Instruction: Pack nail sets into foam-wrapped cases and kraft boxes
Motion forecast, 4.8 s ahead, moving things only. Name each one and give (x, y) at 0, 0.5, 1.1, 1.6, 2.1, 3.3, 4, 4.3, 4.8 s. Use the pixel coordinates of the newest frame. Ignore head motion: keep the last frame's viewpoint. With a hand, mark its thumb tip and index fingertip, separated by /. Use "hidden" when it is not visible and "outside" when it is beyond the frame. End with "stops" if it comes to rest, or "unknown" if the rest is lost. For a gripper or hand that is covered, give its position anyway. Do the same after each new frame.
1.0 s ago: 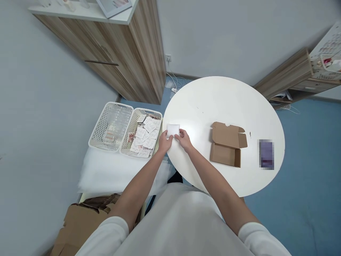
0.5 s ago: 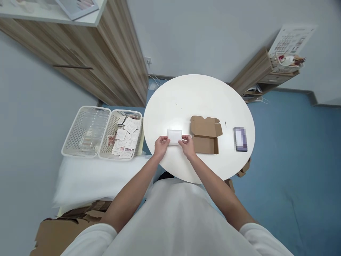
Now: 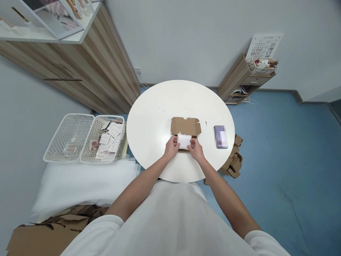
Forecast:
kraft cardboard box: (185, 134) (185, 134) (185, 134) (185, 141) (185, 140) (183, 140) stops
left hand: (179, 144)/(178, 139) (180, 148)/(180, 142) (182, 151)/(182, 147) (175, 143)/(173, 138) (165, 124)/(170, 129) (162, 130)/(172, 133) (162, 130)/(170, 132) (162, 131)/(171, 133) (170, 137)/(172, 137)
right hand: (189, 147)/(190, 143) (190, 149)/(189, 145) (188, 150)/(186, 147) (197, 142)/(198, 138) (210, 130)/(200, 132) (204, 130)/(194, 131) (203, 131)/(194, 132) (204, 132)/(193, 134) (200, 136)/(192, 136)

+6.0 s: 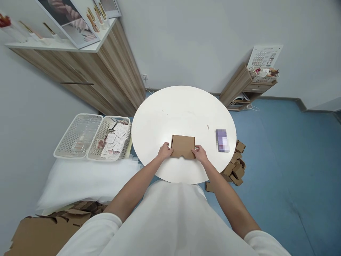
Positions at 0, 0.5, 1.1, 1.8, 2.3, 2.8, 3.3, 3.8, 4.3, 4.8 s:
left hand: (173, 149)/(169, 144) (172, 150)/(170, 144) (171, 162)/(173, 148) (174, 147)/(174, 142) (174, 143)/(174, 138) (174, 139)/(175, 145) (173, 146)/(173, 140) (173, 152)/(173, 144) (176, 158)/(171, 149) (176, 158)/(172, 151)
right hand: (192, 150)/(194, 147) (192, 151)/(194, 148) (190, 164)/(191, 152) (196, 147)/(194, 143) (196, 140)/(194, 147) (197, 140)/(195, 146) (196, 147)/(195, 141) (196, 153)/(195, 146) (194, 158)/(196, 150) (192, 157)/(194, 150)

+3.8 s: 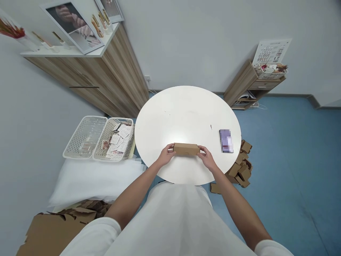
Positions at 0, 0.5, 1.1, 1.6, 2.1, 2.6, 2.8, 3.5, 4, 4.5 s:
kraft cardboard box: (186, 150) (185, 152) (184, 152) (187, 151) (192, 159) (214, 173) (222, 177) (250, 170) (244, 173) (244, 173)
left hand: (175, 152)/(175, 144) (178, 159)/(174, 149) (179, 158)/(175, 152) (180, 158)/(174, 150) (184, 164)/(181, 151) (216, 178)/(217, 162) (233, 182)/(234, 167) (267, 178)/(264, 166) (238, 184)/(234, 176) (198, 172)/(195, 164)
right hand: (199, 154)/(198, 147) (196, 158)/(199, 150) (195, 157)/(197, 150) (194, 157)/(194, 149) (201, 168)/(205, 157) (234, 192)/(242, 186) (251, 197)/(256, 193) (278, 189)/(285, 187) (258, 191)/(260, 186) (211, 167)/(210, 164)

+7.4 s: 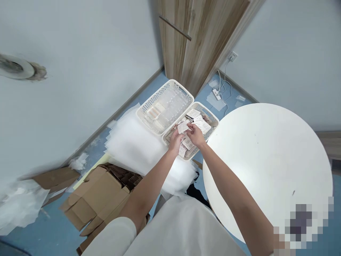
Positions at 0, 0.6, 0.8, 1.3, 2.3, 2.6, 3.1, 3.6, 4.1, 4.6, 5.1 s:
card of dark red press-on nails: (183, 127) (227, 173) (250, 203) (285, 237) (280, 236) (275, 227) (270, 224) (246, 197) (215, 163) (215, 162) (217, 153)
left hand: (183, 136)/(184, 127) (224, 170)/(224, 167) (248, 194)/(251, 201) (281, 238)/(271, 224) (273, 234)/(268, 231) (268, 225)/(261, 222) (259, 221)/(255, 211) (237, 201)/(241, 184) (208, 166)/(212, 154) (207, 173)/(211, 165) (209, 165)/(212, 156)
right hand: (186, 134)/(186, 125) (234, 181)/(238, 168) (264, 207)/(261, 191) (295, 247)/(291, 237) (294, 234)/(284, 219) (280, 243)/(291, 224) (267, 234)/(280, 222) (246, 206)/(256, 193) (213, 169)/(219, 159) (209, 175)/(213, 165) (210, 167)/(214, 158)

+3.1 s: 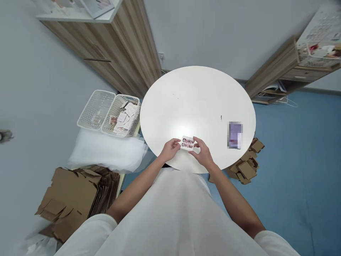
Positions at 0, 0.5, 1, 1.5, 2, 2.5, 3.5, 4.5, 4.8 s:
card of dark red press-on nails: (188, 143) (167, 136) (151, 129) (149, 128) (149, 122) stops
left hand: (180, 145)/(180, 142) (165, 142)/(164, 130) (148, 134)/(148, 125) (146, 139)/(149, 132) (146, 133)/(147, 125) (146, 133)/(147, 126) (120, 162)/(120, 154) (89, 128)/(90, 124) (101, 124)/(98, 118)
right hand: (189, 151)/(193, 138) (169, 142)/(173, 129) (153, 134)/(155, 125) (149, 140)/(151, 132) (148, 134)/(151, 126) (148, 134)/(150, 126) (140, 146)/(138, 141) (100, 124)/(99, 120) (100, 123)/(103, 121)

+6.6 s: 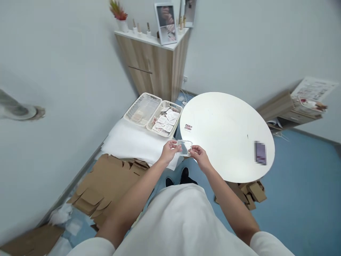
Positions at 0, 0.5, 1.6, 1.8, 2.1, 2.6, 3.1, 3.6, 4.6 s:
clear plastic case: (184, 148) (228, 158) (233, 150) (234, 152) (234, 152) (235, 154) (237, 155) (238, 155) (225, 152)
left hand: (182, 146)/(177, 144) (225, 161)/(222, 156) (231, 151)/(225, 144) (229, 161)/(227, 141) (232, 160)/(232, 145) (232, 162)/(230, 145) (234, 164)/(233, 148) (237, 164)/(232, 148) (222, 160)/(218, 153)
right hand: (191, 151)/(191, 149) (230, 160)/(231, 160) (240, 153)/(239, 154) (241, 154)/(240, 156) (239, 160)/(239, 152) (237, 162)/(238, 152) (240, 164)/(239, 154) (241, 163)/(240, 154) (235, 156)/(230, 153)

